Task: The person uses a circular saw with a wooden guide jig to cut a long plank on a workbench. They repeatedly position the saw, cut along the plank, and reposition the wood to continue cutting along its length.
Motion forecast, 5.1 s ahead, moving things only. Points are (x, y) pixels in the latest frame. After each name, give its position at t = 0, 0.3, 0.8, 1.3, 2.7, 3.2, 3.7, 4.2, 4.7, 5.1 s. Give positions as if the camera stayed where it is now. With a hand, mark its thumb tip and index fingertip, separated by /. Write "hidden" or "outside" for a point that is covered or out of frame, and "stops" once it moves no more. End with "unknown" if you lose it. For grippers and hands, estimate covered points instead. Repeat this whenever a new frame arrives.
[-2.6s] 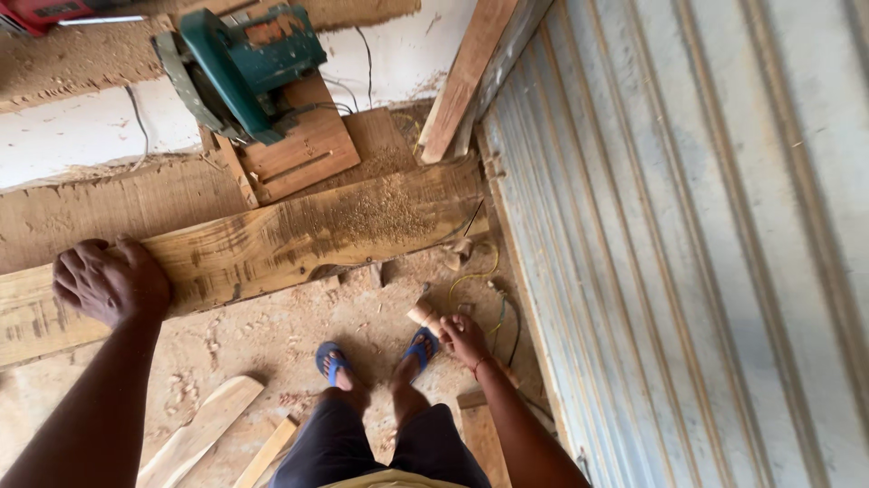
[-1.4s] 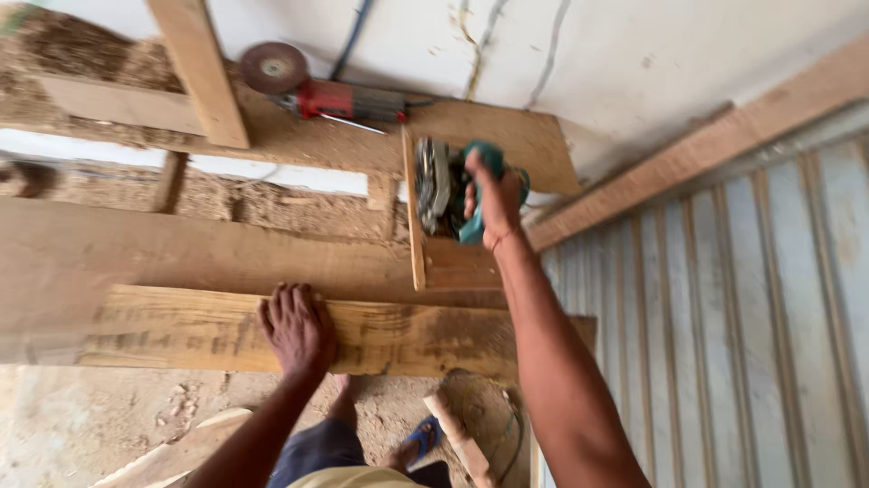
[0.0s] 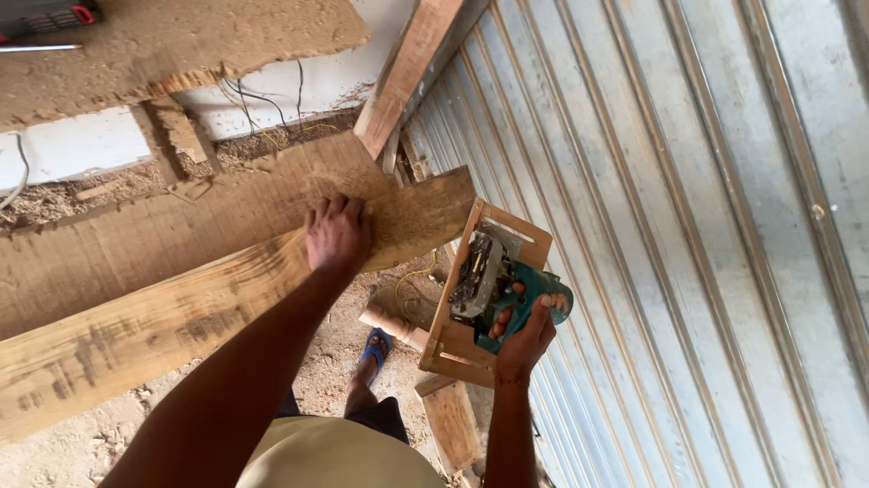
green circular saw with wooden guide jig: (497, 293) (494, 288) (493, 280) (495, 267) (503, 226) (507, 172) (546, 212) (474, 138) (239, 90) (242, 100)
long wooden plank: (217, 301) (205, 310) (206, 309) (206, 313) (212, 313) (213, 306) (202, 305) (59, 371) (78, 371) (69, 374)
left hand: (369, 207)/(358, 209) (372, 207)/(365, 207) (374, 208)/(365, 209) (373, 210)/(367, 210) (369, 212)/(364, 208) (364, 211)/(359, 208) (348, 289)/(318, 212) (243, 344)/(189, 283) (161, 382)/(65, 347) (160, 386)/(73, 346)
right hand: (551, 298)/(516, 288) (551, 296)/(512, 290) (549, 285)/(514, 294) (552, 266)/(519, 277) (563, 201)/(531, 224) (576, 139)/(540, 158) (607, 175)/(571, 188) (485, 96)/(478, 113) (218, 57)/(244, 81) (327, 146)/(355, 138)

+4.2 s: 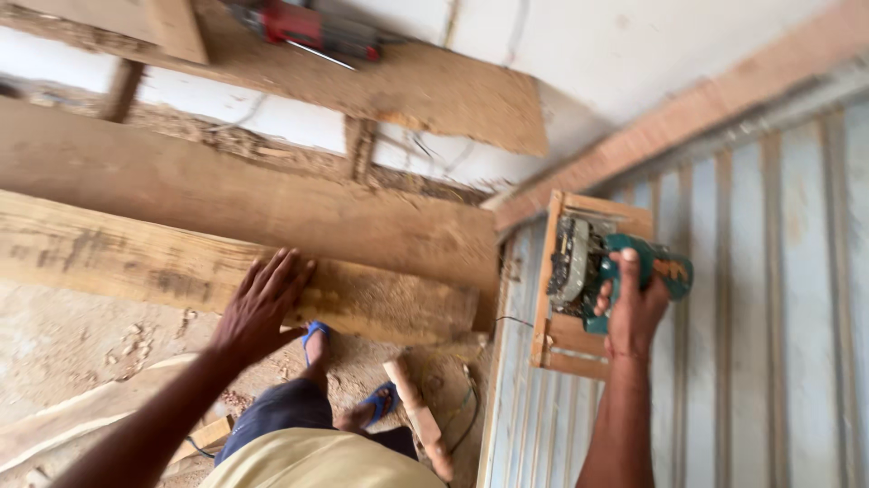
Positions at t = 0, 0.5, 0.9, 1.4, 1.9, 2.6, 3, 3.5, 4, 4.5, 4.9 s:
green circular saw with wooden guide jig: (597, 278) (434, 148) stops
long wooden plank: (190, 268) (193, 274) (188, 273) (213, 277) (274, 283) (277, 284) (278, 283) (280, 280) (272, 282) (281, 289) (275, 292)
small wood offcut: hidden hidden hidden hidden (517, 353) (512, 349) (506, 346) (503, 347) (546, 430) hidden hidden
left hand: (310, 330)/(310, 260) (236, 321)/(204, 254) (232, 324)/(209, 257) (236, 328)/(257, 242) (308, 332)/(328, 249) (305, 332)/(330, 241) (306, 331)/(332, 242) (305, 329)/(330, 242) (304, 330)/(323, 247) (323, 330)/(335, 252) (328, 333)/(338, 259)
right hand: (628, 251)/(611, 260) (437, 122)/(440, 145) (471, 219)/(493, 224) (466, 352)/(450, 358) (528, 347)/(517, 351) (529, 350)/(501, 337) (528, 343)/(507, 333) (507, 333)/(499, 346) (538, 408)/(540, 409) (449, 194)/(479, 173) (426, 129)/(428, 146)

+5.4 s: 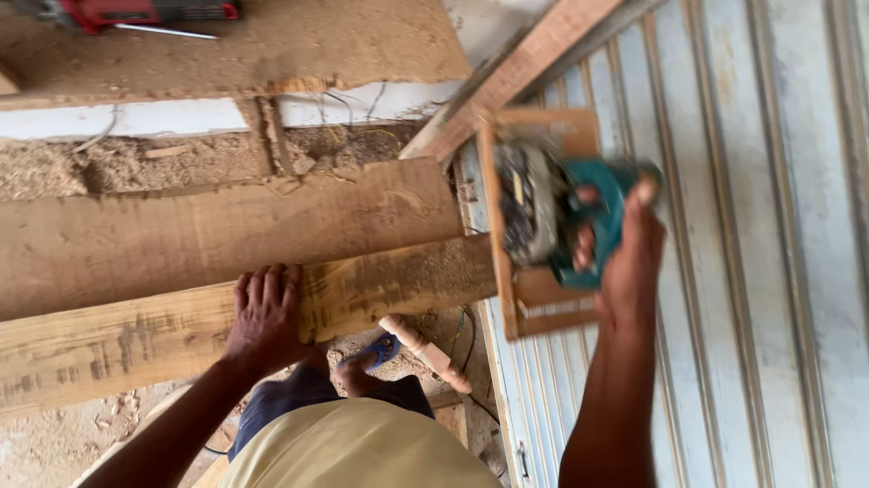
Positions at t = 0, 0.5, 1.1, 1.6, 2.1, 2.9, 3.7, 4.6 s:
green circular saw with wooden guide jig: (557, 217) (577, 356) (531, 341) (517, 330) (511, 326) stops
long wooden plank: (238, 323) (281, 292) (303, 284) stops
left hand: (323, 338)/(296, 259) (376, 267)/(359, 230) (421, 245)/(412, 239) (424, 250)/(419, 238) stops
right hand: (643, 193)/(584, 199) (638, 362)/(596, 346) (584, 374)/(550, 347) (568, 365)/(536, 340) (569, 359)/(530, 350) (567, 358)/(530, 345) (563, 357)/(526, 346) (571, 351)/(534, 343)

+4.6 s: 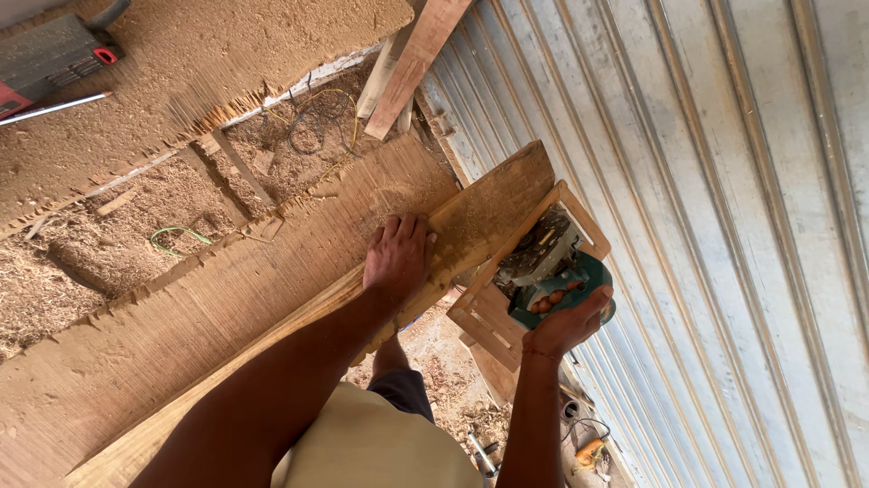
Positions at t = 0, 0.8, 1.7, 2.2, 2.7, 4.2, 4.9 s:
green circular saw with wooden guide jig: (546, 274) (552, 263) (555, 264) (560, 259) (558, 263) (579, 286) (562, 279)
right hand: (613, 290)/(572, 288) (624, 276)/(582, 278) (629, 274)/(587, 277) (634, 268)/(591, 271) (633, 271)/(592, 274) (654, 294)/(616, 281) (626, 293)/(585, 278)

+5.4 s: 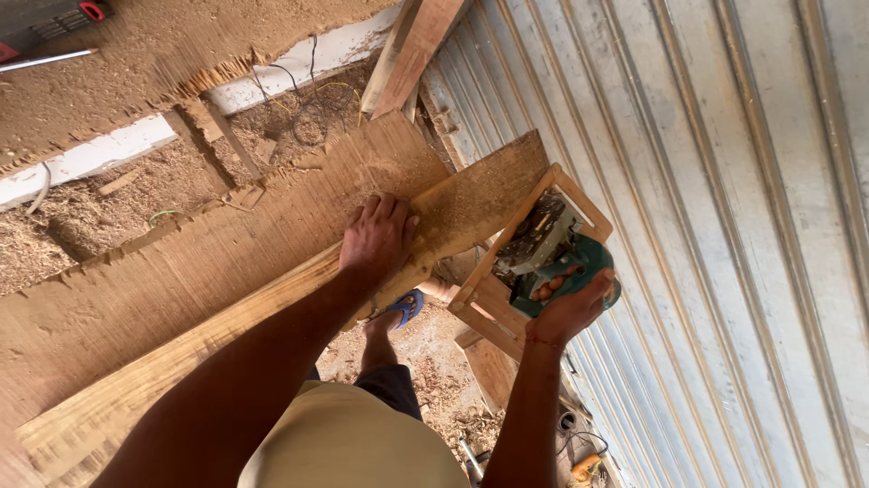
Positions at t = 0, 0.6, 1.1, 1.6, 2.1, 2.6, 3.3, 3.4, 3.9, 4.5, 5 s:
green circular saw with wooden guide jig: (546, 260) (549, 252) (558, 243) (561, 229) (587, 187) (584, 269) (573, 268) (565, 261) (552, 252) (555, 249) (555, 240)
long wooden plank: (301, 291) (300, 296) (301, 297) (304, 297) (304, 296) (306, 292) (292, 298) (291, 299) (280, 315) stops
left hand: (415, 217)/(403, 209) (416, 220)/(407, 210) (415, 224)/(408, 208) (415, 226)/(407, 210) (414, 224)/(406, 212) (424, 243)/(396, 192) (396, 225)/(379, 198) (394, 210)/(385, 197) (403, 212)/(395, 206) stops
right hand: (615, 273)/(572, 271) (622, 266)/(579, 268) (628, 254)/(584, 257) (637, 237)/(593, 243) (670, 183)/(625, 189) (663, 279)/(617, 265) (636, 279)/(591, 264) (631, 272)/(586, 259) (620, 260)/(577, 265) (624, 251)/(583, 259) (626, 243)/(585, 252)

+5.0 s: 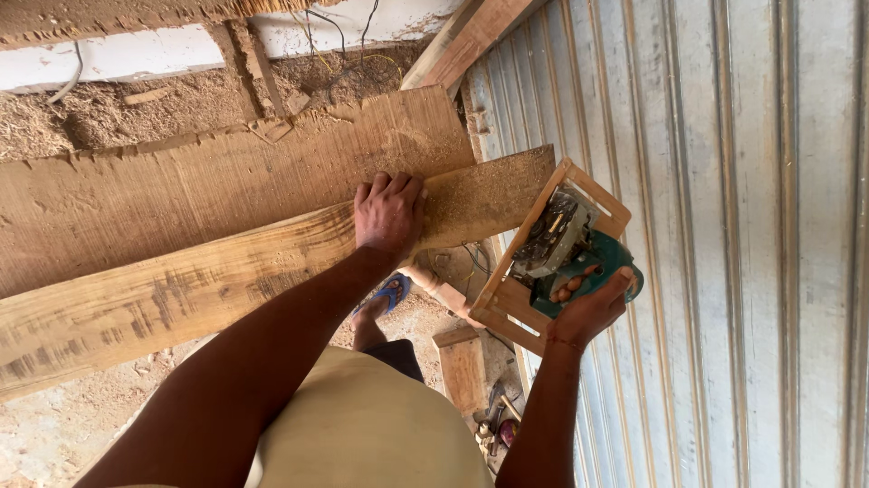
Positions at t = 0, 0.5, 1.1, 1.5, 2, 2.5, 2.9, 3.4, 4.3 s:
green circular saw with wooden guide jig: (563, 252) (569, 245) (597, 223) (604, 273) (609, 269) (594, 268) (602, 264) (611, 256) (610, 257)
long wooden plank: (274, 262) (276, 262) (276, 258) (279, 247) (270, 243) (269, 251) (277, 246) (273, 245) (265, 242)
left hand: (423, 191)/(417, 185) (423, 194)/(420, 184) (421, 191)/(416, 183) (414, 181)/(404, 174) (408, 174)/(397, 168) (416, 184)/(405, 175) (411, 177)/(399, 172) (409, 177)/(395, 165) (407, 170)/(396, 163)
right hand: (633, 270)/(589, 271) (640, 260)/(597, 261) (672, 229)/(628, 221) (681, 281)/(631, 268) (676, 272)/(632, 260) (665, 275)/(622, 263) (669, 265)/(625, 255) (671, 250)/(634, 243) (668, 250)/(627, 243)

